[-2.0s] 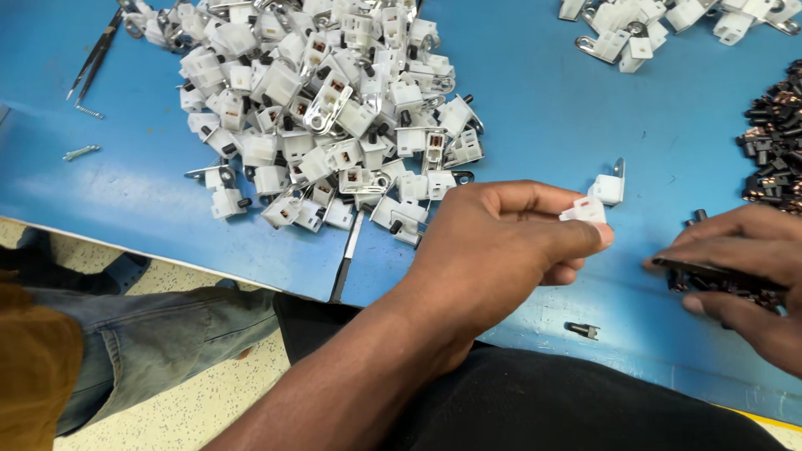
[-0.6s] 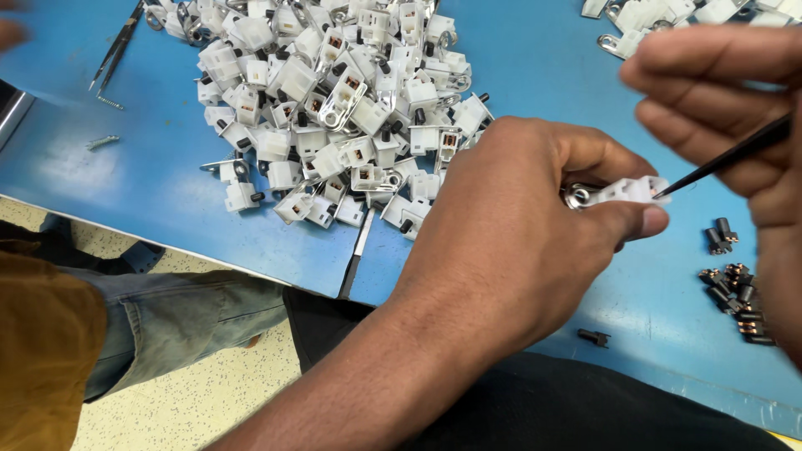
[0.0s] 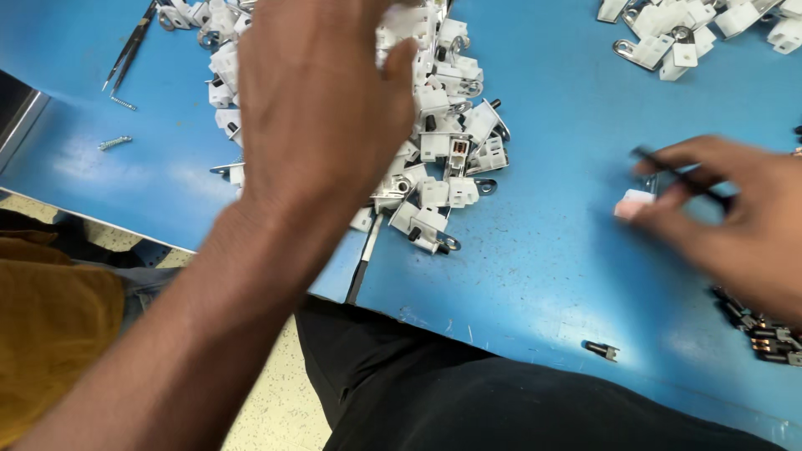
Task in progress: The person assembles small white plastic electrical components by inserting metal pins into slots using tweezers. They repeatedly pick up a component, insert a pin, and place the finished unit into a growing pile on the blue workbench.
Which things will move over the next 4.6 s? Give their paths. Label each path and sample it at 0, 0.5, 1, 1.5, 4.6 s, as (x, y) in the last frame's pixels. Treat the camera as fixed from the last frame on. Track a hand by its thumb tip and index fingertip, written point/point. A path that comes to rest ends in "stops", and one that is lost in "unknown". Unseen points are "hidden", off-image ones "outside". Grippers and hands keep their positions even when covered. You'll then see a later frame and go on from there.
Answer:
black metal tweezers: (685, 179) (747, 218) (786, 232) (792, 121) hidden
white plastic housing with metal tab: (637, 200) (597, 238) (603, 231) (596, 207) (643, 194)
black pin with copper contacts: hidden hidden (725, 238) (626, 198) (673, 185)
left hand: (418, 58)/(410, 11) (658, 268)/(635, 211) (642, 280)/(611, 223) (621, 253)/(611, 214) (698, 239)/(649, 208)
right hand: (642, 202)/(669, 180) (678, 240)/(655, 253) (715, 261)/(742, 253) (673, 194)/(678, 200) unknown

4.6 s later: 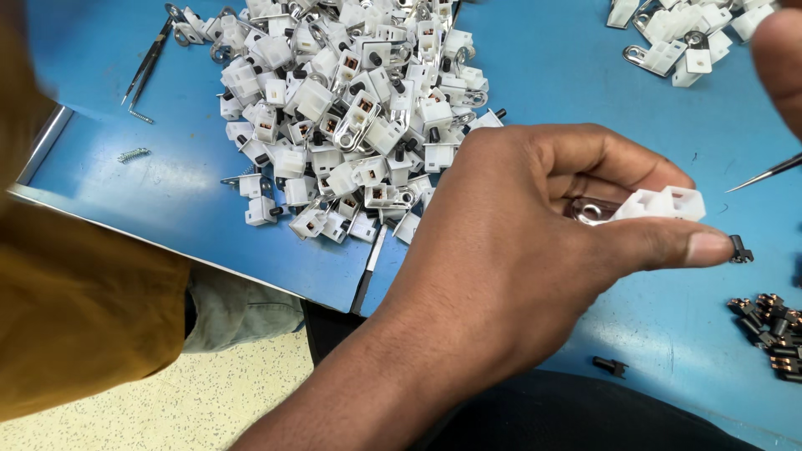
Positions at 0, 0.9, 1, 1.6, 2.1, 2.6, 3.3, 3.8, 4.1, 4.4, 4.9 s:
black metal tweezers: hidden (741, 35) (748, 60) (792, 219) outside outside (737, 195) (699, 25) (729, 51) (777, 166) outside
white plastic housing with metal tab: (652, 207) (436, 19) hidden hidden hidden hidden hidden hidden hidden hidden hidden
white plastic housing with metal tab: hidden (705, 56) (710, 56) (644, 270) (620, 231) (622, 227) (657, 216) (419, 36) hidden hidden hidden
white plastic housing with metal tab: (659, 58) (659, 58) (659, 58) (659, 58) (659, 58) (659, 58) (662, 54) (663, 53) (638, 91) (588, 255) (639, 265)
black pin with copper contacts: (739, 249) (739, 249) (739, 249) (735, 240) (705, 231) (663, 217) hidden hidden hidden hidden hidden
small bunch of black pins: (767, 328) (767, 328) (767, 328) (767, 328) (767, 328) (767, 328) (767, 328) (767, 328) (767, 328) (767, 328) (750, 289)
left hand: (704, 259)/(656, 223) (432, 24)/(419, 49) unknown

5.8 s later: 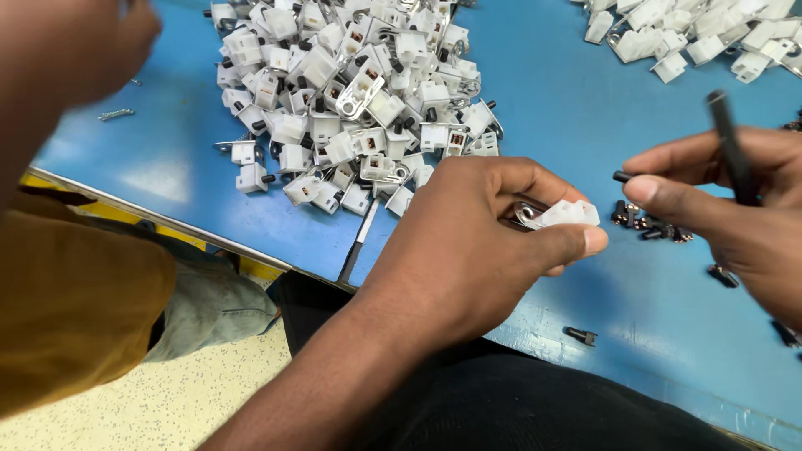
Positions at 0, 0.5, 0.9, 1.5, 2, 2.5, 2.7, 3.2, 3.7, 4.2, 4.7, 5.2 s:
black metal tweezers: (733, 150) (736, 188) (754, 129) (713, 153) (706, 152) (734, 112) (741, 101) (726, 220) (715, 148) (699, 157) (700, 56) (668, 191)
white plastic housing with metal tab: (564, 215) (577, 211) (571, 193) (609, 192) (614, 186) (616, 169) (606, 161) (605, 169) (622, 169) (612, 185) hidden hidden
white plastic housing with metal tab: hidden hidden hidden hidden hidden hidden hidden hidden hidden hidden (670, 64) (588, 210)
black pin with copper contacts: (624, 178) (611, 205) (611, 187) (643, 186) hidden hidden hidden (634, 161) (657, 160) hidden hidden hidden
left hand: (604, 241)/(582, 230) (611, 240)/(586, 222) (619, 217)/(592, 196) (650, 226)/(624, 210) (664, 205)/(629, 189) (664, 187)/(646, 169) (649, 186)/(629, 163) (647, 195)/(621, 171) (670, 193)/(648, 182) (667, 196)/(634, 187) (426, 23)/(402, 32) (603, 230)/(584, 201)
right hand: (626, 192)/(641, 174) (622, 203)/(614, 194) (612, 205)/(634, 174) (740, 88)/(713, 48) (721, 124)/(661, 101) (704, 116)/(680, 101) (663, 136)/(658, 130) (690, 139)/(678, 127) (722, 132)/(704, 53) (720, 102)/(661, 108) (646, 53)/(675, 43) (629, 219)/(629, 221)

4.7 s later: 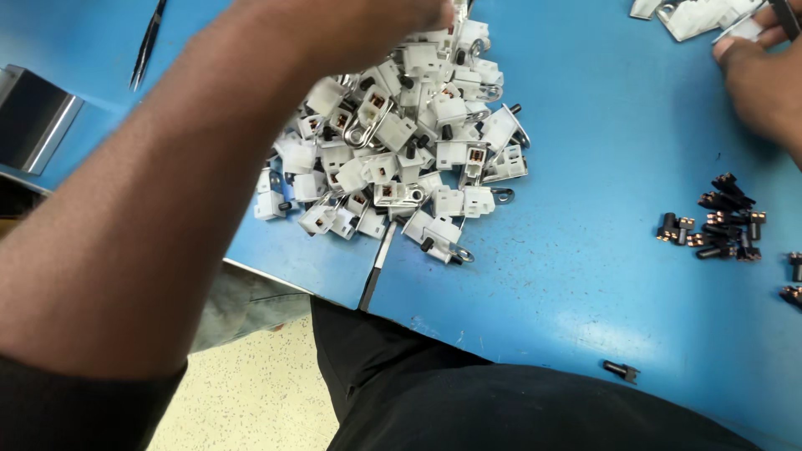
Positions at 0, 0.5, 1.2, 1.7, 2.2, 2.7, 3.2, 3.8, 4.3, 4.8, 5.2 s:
black metal tweezers: (784, 18) (733, 197) (794, 131) (785, 143) (786, 150) (785, 161) (757, 169) (764, 19) (801, 193) outside outside
white plastic housing with metal tab: (742, 30) (631, 227) (606, 236) (631, 220) (679, 225) (682, 214) (638, 209) (379, 20) hidden hidden hidden
white plastic housing with metal tab: hidden hidden hidden hidden hidden hidden hidden (687, 44) (611, 249) (618, 230) (621, 214)
black pin with copper contacts: hidden hidden (660, 188) (673, 200) (693, 220) (698, 208) hidden hidden hidden hidden hidden
left hand: (439, 21)/(414, 31) (646, 273)/(625, 231) (644, 281)/(613, 236) (687, 268)/(656, 235) (726, 279)/(671, 246) (738, 275)/(675, 236) (659, 242)/(630, 207) (397, 28)/(369, 10) (646, 282)/(628, 254) (659, 274)/(622, 239) (671, 257)/(629, 222)
right hand: (711, 19)/(751, 2) (682, 230)/(683, 228) (670, 170)/(666, 167) (706, 191)/(708, 162) (793, 78)/(767, 24) (739, 106)/(723, 42) (710, 160)/(717, 126) (674, 27)/(693, 36) (701, 209)/(702, 198) (693, 188)/(693, 165) (752, 202)/(742, 164)

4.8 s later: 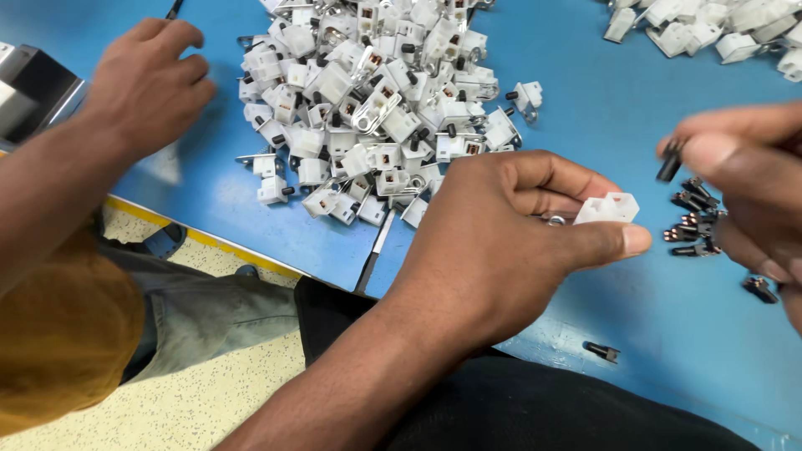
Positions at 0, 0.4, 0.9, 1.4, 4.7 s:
black metal tweezers: (767, 202) (773, 207) (742, 142) hidden (717, 46)
white plastic housing with metal tab: (604, 210) (606, 193) (643, 182) (552, 108) hidden
black pin with copper contacts: (670, 160) (672, 165) (676, 177) hidden hidden
left hand: (640, 245)/(607, 222) (650, 226)/(613, 203) (694, 215)/(661, 178) (567, 116)/(562, 97) unknown
right hand: (668, 186)/(667, 169) (719, 200)/(709, 170) (734, 125)/(699, 84) unknown

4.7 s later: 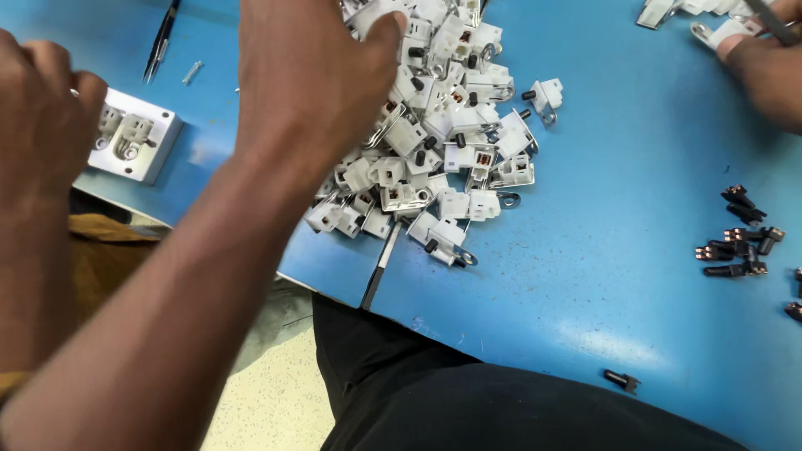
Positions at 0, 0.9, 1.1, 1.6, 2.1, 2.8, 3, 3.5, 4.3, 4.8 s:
black metal tweezers: (771, 21) hidden hidden outside (772, 161) (761, 188) (747, 196) (764, 176) (785, 152) outside
white plastic housing with metal tab: (729, 34) (627, 229) (632, 231) (618, 226) (649, 233) (650, 230) (638, 237) (355, 13) hidden hidden
white plastic housing with metal tab: hidden hidden hidden hidden hidden hidden hidden outside (618, 259) (634, 211)
black pin with copper contacts: hidden (714, 145) (678, 191) (647, 221) (688, 229) hidden hidden hidden hidden hidden
black pin with copper contacts: hidden (742, 212) (742, 212) (742, 212) (742, 212) (742, 212) (742, 212) (742, 212) (698, 180) (667, 157)
right hand: (720, 50)/(726, 32) (731, 165)/(732, 153) (714, 183)/(705, 157) (773, 138)/(742, 109) outside/(740, 79) (703, 125)/(677, 133) (687, 178)/(684, 194) outside/(666, 0) (719, 191)/(754, 183) (680, 181)/(717, 154)

